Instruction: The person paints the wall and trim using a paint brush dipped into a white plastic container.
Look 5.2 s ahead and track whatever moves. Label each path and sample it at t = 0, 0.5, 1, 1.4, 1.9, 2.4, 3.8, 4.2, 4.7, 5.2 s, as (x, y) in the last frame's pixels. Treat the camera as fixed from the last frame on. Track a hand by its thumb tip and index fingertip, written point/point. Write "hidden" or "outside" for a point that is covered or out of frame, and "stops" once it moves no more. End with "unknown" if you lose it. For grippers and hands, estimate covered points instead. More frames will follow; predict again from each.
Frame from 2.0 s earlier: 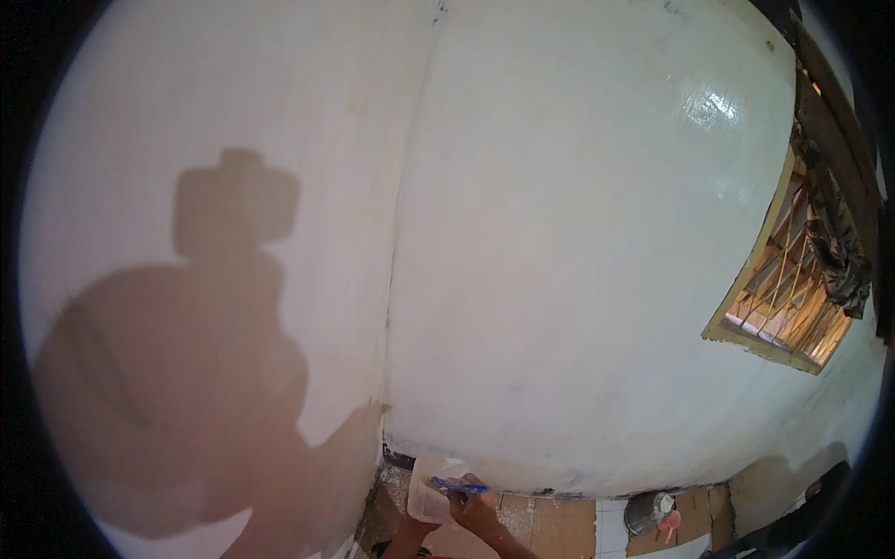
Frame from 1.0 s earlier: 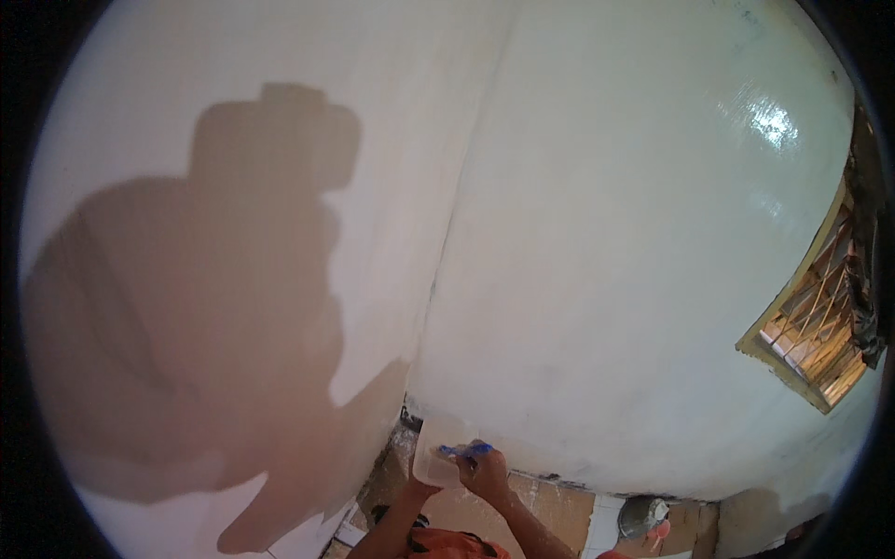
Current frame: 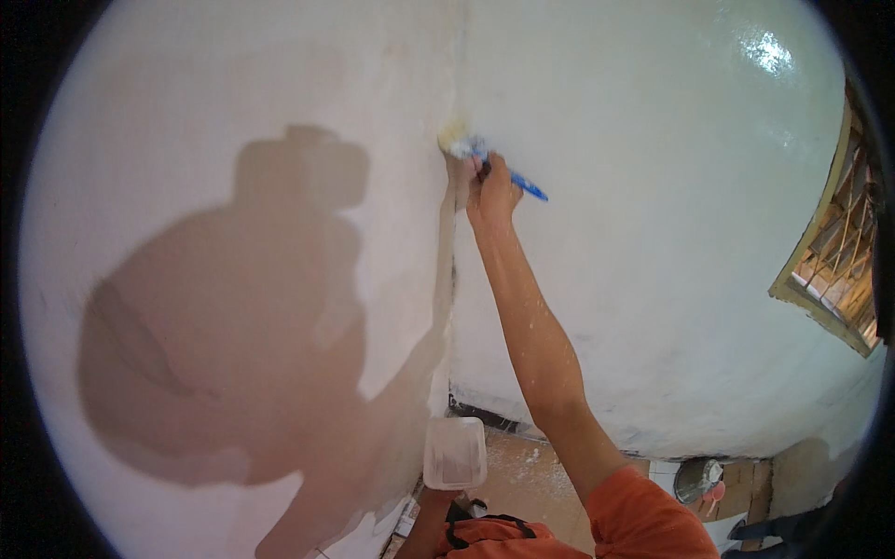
blue-handled paint brush: (484, 158) (490, 193) (487, 289) (489, 150) (472, 326) (472, 232) (468, 322) (472, 311) (472, 345) (474, 337)
white plastic container: (454, 453) (457, 453) (457, 456) (451, 460) (443, 465) (443, 473) (429, 482) (425, 482) stops
left hand: (469, 449)/(462, 427) (464, 456)/(459, 435) (463, 457)/(460, 436) (453, 460)/(452, 441) (445, 464)/(451, 447) (431, 470)/(445, 455) (410, 481)/(431, 469) (408, 483)/(432, 471) (406, 483)/(431, 472) (402, 476)/(435, 463)
right hand: (497, 158)/(494, 162) (492, 186)/(493, 185) (486, 286)/(486, 286) (498, 140)/(493, 143) (473, 318)/(474, 314) (477, 228)/(475, 229) (473, 316)/(470, 320) (474, 307)/(473, 311) (473, 339)/(471, 343) (473, 333)/(474, 336)

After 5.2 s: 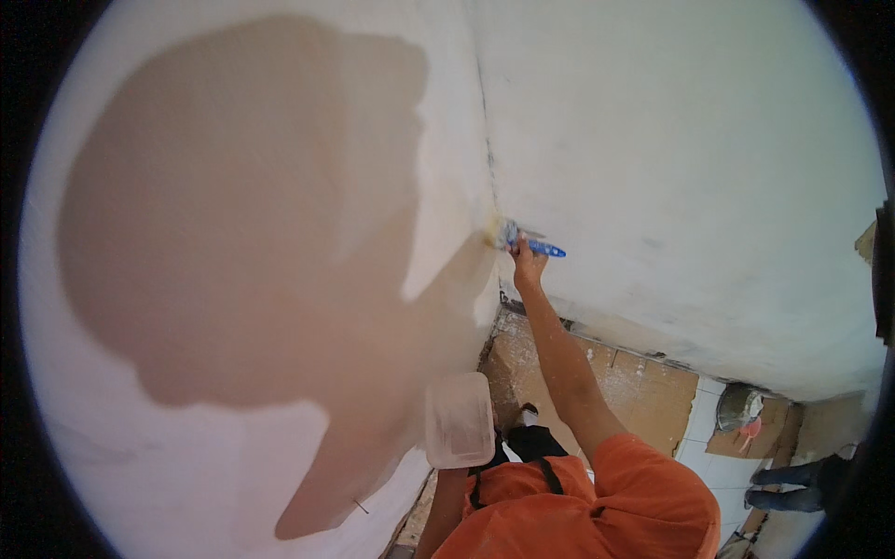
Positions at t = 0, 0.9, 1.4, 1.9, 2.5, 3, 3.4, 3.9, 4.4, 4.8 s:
blue-handled paint brush: (520, 240) (519, 255) (507, 219) (496, 228) (541, 358) (532, 367) (544, 379) (544, 389) (542, 378) (540, 381)
white plastic container: (459, 419) (461, 431) (462, 427) (459, 422) (521, 379) (526, 379) (518, 382) (524, 389) (507, 361) (510, 366)
left hand: (440, 410)/(474, 395) (446, 421)/(471, 409) (443, 417)/(477, 404) (445, 410)/(475, 395) (517, 373)/(531, 346) (494, 367)/(532, 351) (498, 373)/(526, 357) (549, 399)/(545, 368) (493, 357)/(517, 340) (504, 363)/(526, 347)
right hand: (519, 235)/(520, 239) (516, 251)/(515, 257) (513, 214)/(513, 214) (507, 225)/(507, 222) (544, 367)/(540, 356) (539, 374)/(531, 368) (537, 386)/(538, 378) (531, 398)/(540, 393) (538, 382)/(542, 382) (532, 386)/(535, 379)

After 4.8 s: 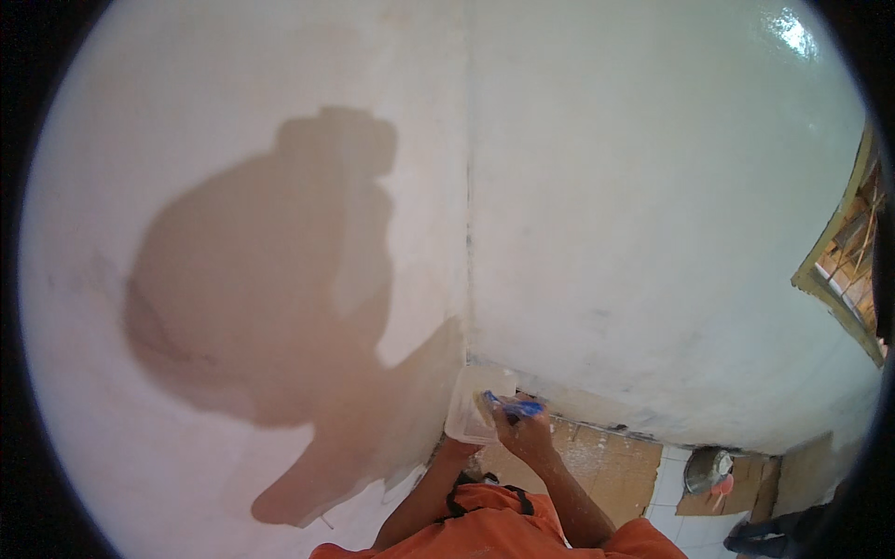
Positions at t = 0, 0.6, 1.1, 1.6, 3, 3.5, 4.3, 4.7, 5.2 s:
blue-handled paint brush: (505, 404) (512, 404) (509, 405) (524, 235) (488, 288) (494, 181) (467, 200) (479, 313) (520, 246)
right hand: (498, 407)/(500, 402) (502, 404)/(504, 393) (502, 406)/(500, 401) (540, 233)/(529, 224) (492, 278)/(491, 279) (503, 176)/(501, 175) (479, 196)/(472, 194) (481, 307)/(482, 303) (523, 242)/(523, 236)

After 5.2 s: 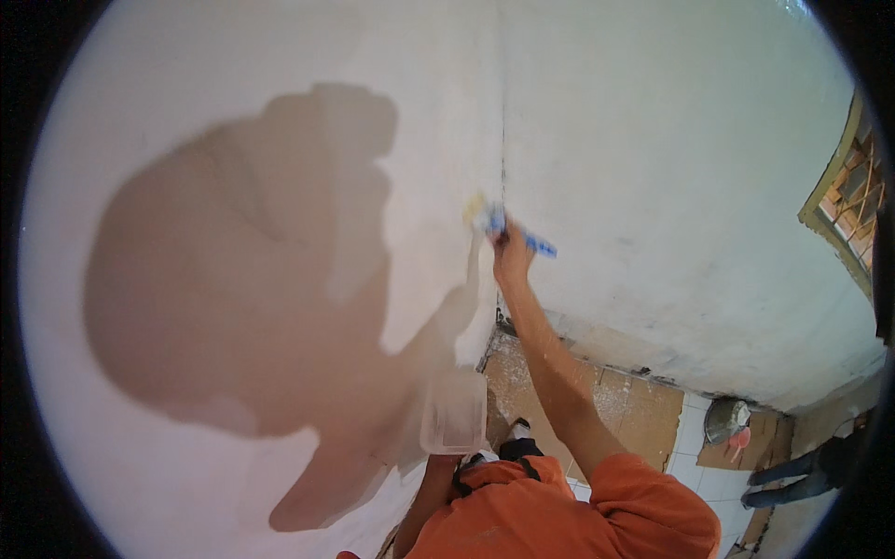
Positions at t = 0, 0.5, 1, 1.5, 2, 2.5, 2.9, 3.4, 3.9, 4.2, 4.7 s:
blue-handled paint brush: (503, 226) (521, 166) (511, 277) (510, 180) (479, 220) (487, 306) (474, 249) (478, 233) (503, 301) (499, 211) (502, 279)
white plastic container: hidden hidden hidden hidden hidden hidden hidden hidden (457, 418) (456, 408) (463, 388)
right hand: (506, 223)/(505, 216) (534, 162)/(527, 158) (513, 271)/(516, 269) (523, 177)/(517, 170) (489, 216)/(483, 207) (491, 303)/(487, 296) (484, 248)/(472, 230) (490, 226)/(484, 220) (503, 293)/(507, 293) (510, 208)/(508, 208) (505, 273)/(503, 276)

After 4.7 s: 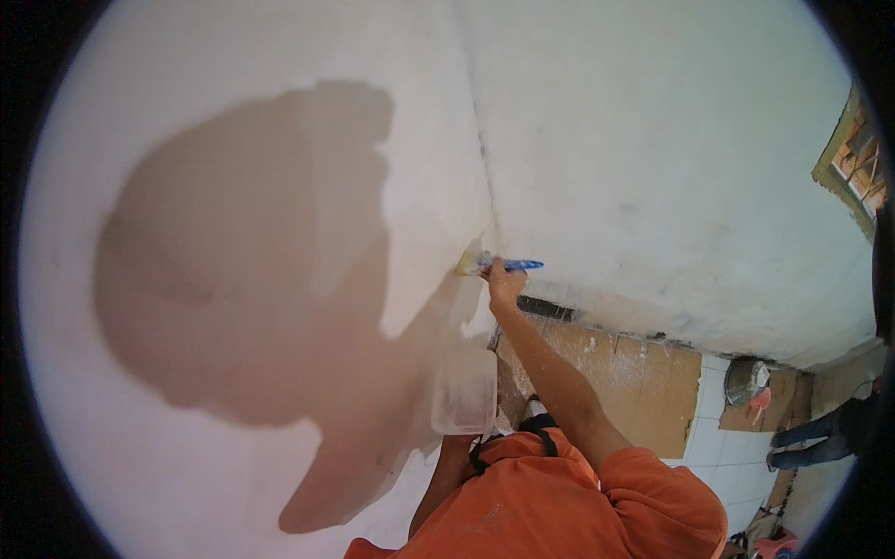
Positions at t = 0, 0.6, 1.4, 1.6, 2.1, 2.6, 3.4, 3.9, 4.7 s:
blue-handled paint brush: (494, 263) (494, 264) (496, 264) (496, 229) (504, 258) (490, 172) (545, 293) (555, 299) (585, 373)
white plastic container: (464, 391) (470, 373) (476, 376) (479, 381) (476, 387) (478, 390) (524, 333) (545, 338) (563, 382)
left hand: (451, 384)/(483, 374) (460, 366)/(490, 356) (470, 369)/(495, 359) (480, 373)/(496, 365) (464, 377)/(488, 365) (462, 382)/(490, 367) (494, 330)/(523, 309) (516, 328)/(548, 312) (550, 369)/(581, 360)
right hand: (497, 255)/(494, 259) (496, 256)/(492, 261) (497, 254)/(496, 258) (495, 220)/(494, 221) (502, 250)/(504, 251) (502, 167)/(494, 167) (553, 296)/(543, 292) (564, 308)/(562, 304) (595, 383)/(592, 375)

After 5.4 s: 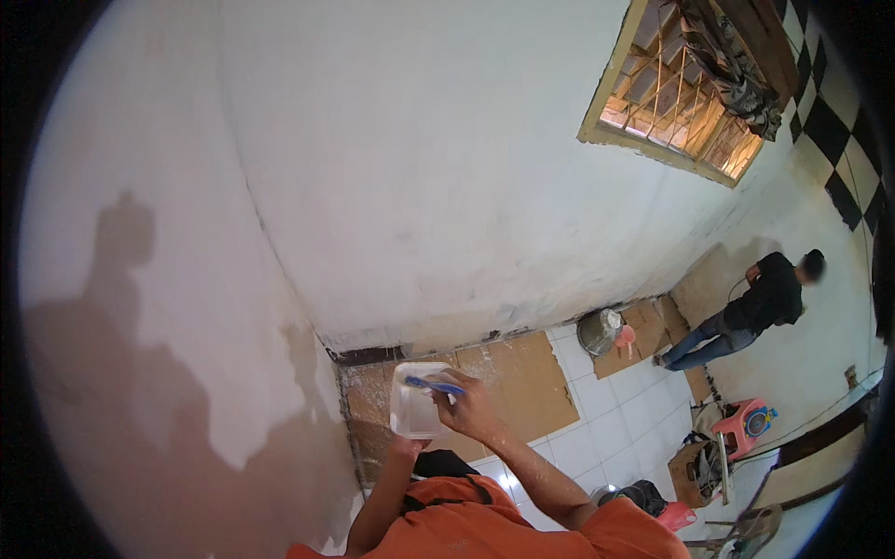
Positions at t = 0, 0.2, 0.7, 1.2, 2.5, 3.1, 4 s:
blue-handled paint brush: (428, 384) (431, 381) (412, 314) outside (409, 138) (470, 57) (482, 188)
white plastic container: (418, 402) (414, 400) (406, 359) hidden hidden hidden (388, 377)
left hand: (410, 394)/(430, 385) (401, 391)/(418, 379) (390, 352)/(408, 336) unknown
right hand: (443, 392)/(438, 385) (434, 387)/(430, 379) (425, 317)/(413, 305) outside (430, 150)/(408, 137) (480, 80)/(465, 62) (492, 201)/(478, 185)

